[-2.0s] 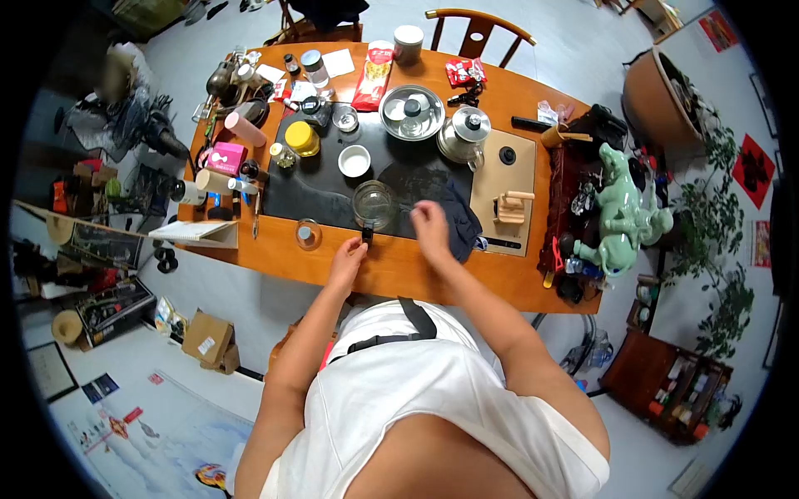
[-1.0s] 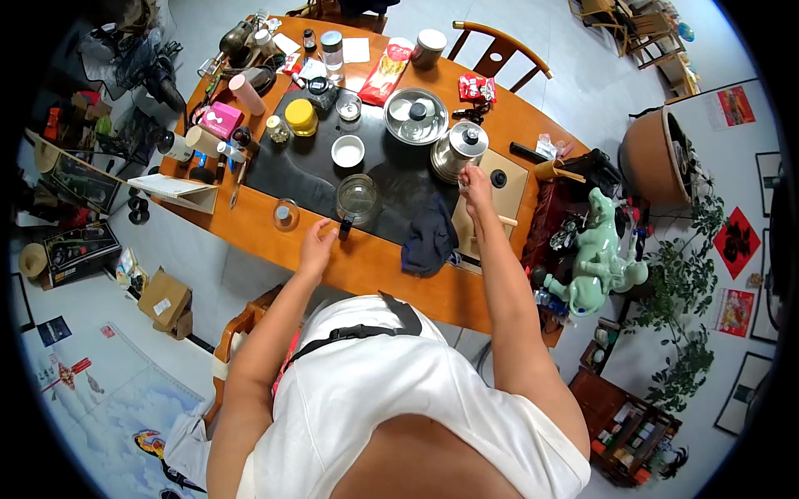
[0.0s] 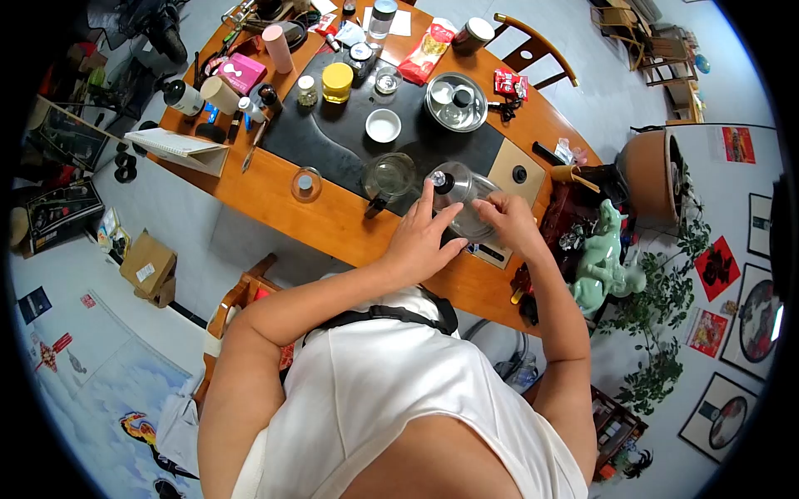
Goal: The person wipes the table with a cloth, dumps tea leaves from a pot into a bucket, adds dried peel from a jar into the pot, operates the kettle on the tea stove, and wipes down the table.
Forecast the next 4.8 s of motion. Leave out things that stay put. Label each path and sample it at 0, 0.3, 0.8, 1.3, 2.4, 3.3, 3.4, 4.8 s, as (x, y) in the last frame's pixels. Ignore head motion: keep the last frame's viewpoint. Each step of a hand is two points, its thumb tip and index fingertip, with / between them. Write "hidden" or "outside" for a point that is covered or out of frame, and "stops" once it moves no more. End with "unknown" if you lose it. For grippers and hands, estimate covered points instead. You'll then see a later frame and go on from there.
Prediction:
glass teapot with black handle: (390, 178) (390, 178) (390, 178) (389, 178) (406, 169) (397, 180) (394, 176) (389, 161)
glass kettle with steel lid: (462, 200) (460, 188) (464, 188) (470, 177) (467, 161) stops
left hand: (461, 243)/(460, 204) (454, 238)/(451, 201) (456, 238)/(454, 206) (377, 208)/(366, 196) (398, 199)/(394, 195) (403, 217)/(401, 209) (405, 217)/(402, 207) (346, 154)/(352, 158)
right hand: (476, 203)/(489, 218) (466, 194)/(485, 203) (478, 189)/(492, 199) (501, 188)/(497, 201) (495, 174)/(488, 176) (399, 201)/(403, 203) (399, 198)/(403, 204) (417, 140)/(418, 162)

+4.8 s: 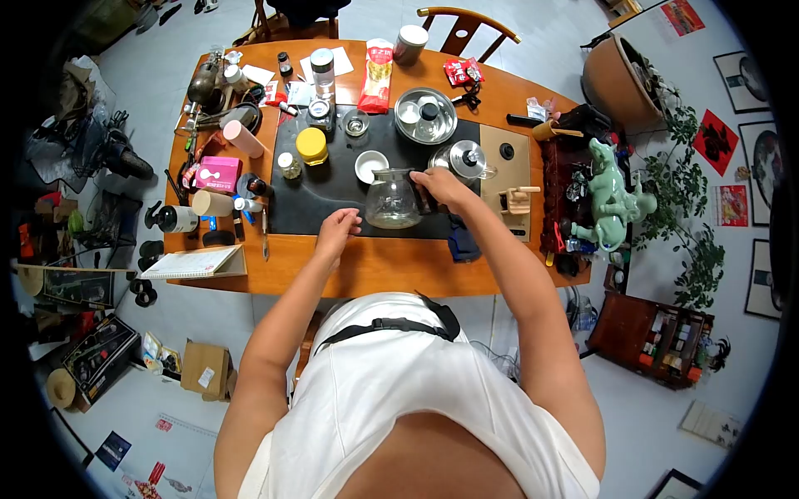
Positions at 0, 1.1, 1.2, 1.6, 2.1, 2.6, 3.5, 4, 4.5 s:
glass teapot with black handle: (393, 201) (362, 171) (365, 168) (377, 168) (395, 206) (524, 253) (638, 307) (652, 344) (668, 343)
left hand: (353, 211)/(360, 212) (353, 157)/(341, 141) (362, 155)/(350, 137) (395, 161)/(389, 137) (354, 201)/(354, 196) (523, 279)/(512, 288) (625, 322)/(623, 320) (643, 348)/(640, 349) (663, 345)/(660, 345)
right hand: (410, 174)/(419, 192) (395, 175)/(387, 176) (397, 177)/(389, 177) (391, 186)/(380, 183) (415, 225)/(418, 227) (506, 281)/(520, 279) (616, 336)/(624, 333) (634, 357)/(639, 355) (653, 355)/(657, 353)

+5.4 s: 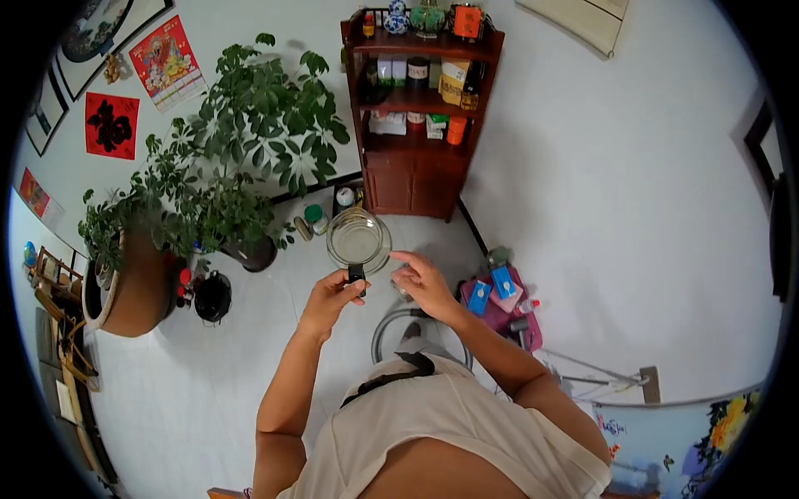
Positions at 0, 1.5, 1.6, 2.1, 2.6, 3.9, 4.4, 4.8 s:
glass teapot with black handle: (358, 241) (399, 26) stops
frosted glass jar lid: hidden outside outside outside outside outside outside (518, 4)
left hand: (362, 282)/(366, 280) (384, 18)/(384, 24) (383, 19)/(383, 25) (384, 19)/(382, 25) (392, 6)/outside outside outside (472, 2)/(474, 7)
right hand: (398, 278)/(393, 255) (399, 79)/(399, 78) (399, 72)/(399, 72) (423, 26)/(424, 26) outside outside outside outside

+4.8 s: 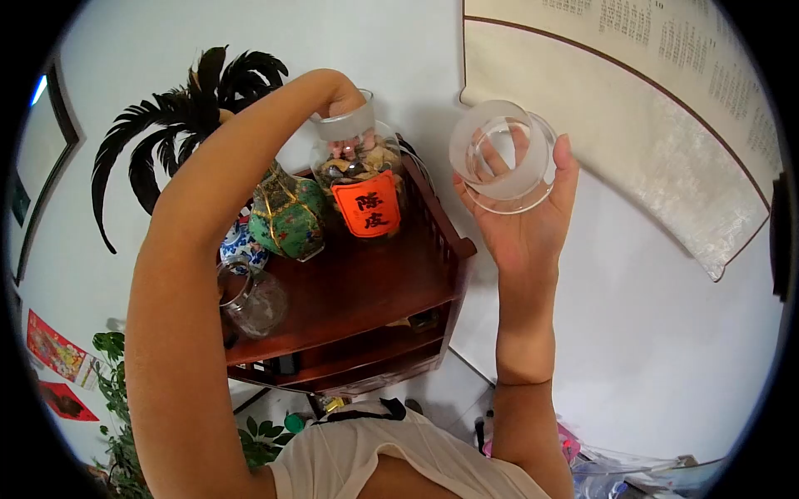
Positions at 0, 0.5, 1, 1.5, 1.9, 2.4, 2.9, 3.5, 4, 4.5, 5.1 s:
glass teapot with black handle: (251, 299) (251, 299) (251, 299) (251, 299) (251, 299) (251, 299) (248, 297) (245, 263) (435, 408) hidden hidden
frosted glass jar lid: (503, 156) (481, 154) (455, 129) (336, 59) (320, 92) (319, 106) (330, 128) (330, 128) (330, 128) (330, 128) hidden
piece of dried tangerine peel: hidden hidden (348, 80) (253, 172) (208, 262) (226, 290) (250, 311) (257, 295) (465, 478) hidden hidden
left hand: (359, 144)/(367, 149) (353, 128)/(351, 128) (342, 76)/(335, 75) (236, 166)/(229, 167) (191, 261)/(189, 257) (200, 268)/(191, 265) (221, 331)/(217, 332) (203, 290)/(208, 272) (357, 488)/(376, 459) unknown
right hand: (565, 141)/(512, 119) (545, 134)/(496, 114) (516, 95)/(466, 84) (308, 80)/(339, 37) (300, 112)/(310, 70) (302, 114)/(310, 73) (274, 293)/(267, 257) (411, 493)/(419, 485) outside outside unknown

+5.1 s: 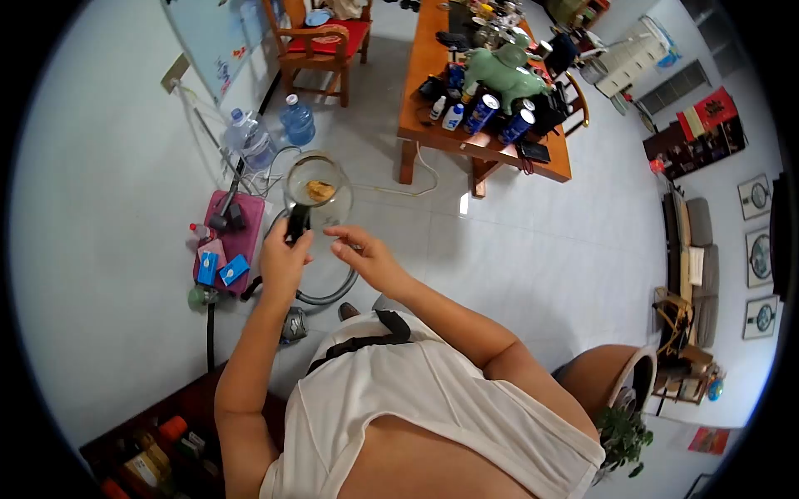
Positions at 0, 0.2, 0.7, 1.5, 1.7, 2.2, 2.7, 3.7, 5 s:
glass teapot with black handle: (317, 190) (317, 188) (300, 237) (338, 243) (337, 230) (398, 154) (428, 87) (421, 27) (456, 21)
piece of dried tangerine peel: (320, 190) (317, 191) (293, 240) (331, 246) (331, 239) (389, 158) (419, 95) (420, 32) (454, 24)
left hand: (312, 233)/(306, 229) (322, 229)/(315, 229) (349, 256)/(329, 253) (387, 257)/(374, 257) (386, 254)/(375, 255) (424, 191)/(415, 190) (449, 120)/(444, 115) (319, 38)/(321, 43) (422, 8)/(422, 13)
right hand: (335, 248)/(328, 232) (334, 233)/(324, 227) (333, 242)/(331, 247) (372, 238)/(365, 243) (371, 238)/(368, 239) (420, 176)/(413, 179) (449, 102)/(443, 105) (421, 34)/(418, 34) (450, 22)/(449, 22)

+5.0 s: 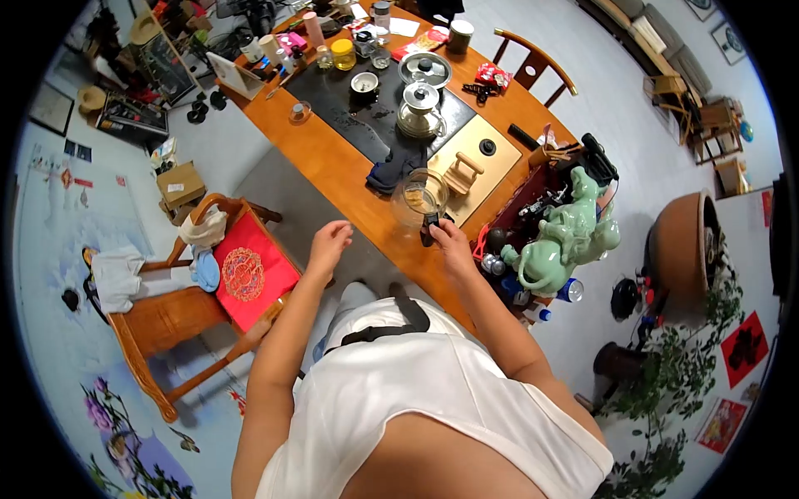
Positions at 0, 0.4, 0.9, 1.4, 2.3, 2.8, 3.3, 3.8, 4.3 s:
glass teapot with black handle: (421, 200) (435, 207) (422, 215) (445, 224) (416, 214) (404, 204) (416, 211) (411, 188) (400, 157)
piece of dried tangerine peel: (418, 202) (431, 203) (420, 208) (444, 218) (416, 207) (405, 197) (419, 203) (411, 181) (400, 151)
dark blue cloth: (393, 171) (407, 164) (390, 165) (378, 150) (380, 135) (382, 134) stops
left hand: (347, 226)/(350, 225) (395, 185)/(400, 168) (376, 167)/(394, 164) (372, 160)/(385, 150) (366, 148)/(384, 140) (361, 143)/(382, 137) (361, 145)/(382, 137) (362, 136)/(380, 134) (366, 123)/(378, 124)
right hand: (431, 227)/(426, 226) (436, 239)/(434, 235) (414, 245)/(412, 241) (433, 249)/(431, 248) (407, 242)/(407, 238) (390, 230)/(392, 226) (403, 234)/(404, 230) (395, 211)/(397, 207) (386, 176)/(386, 174)

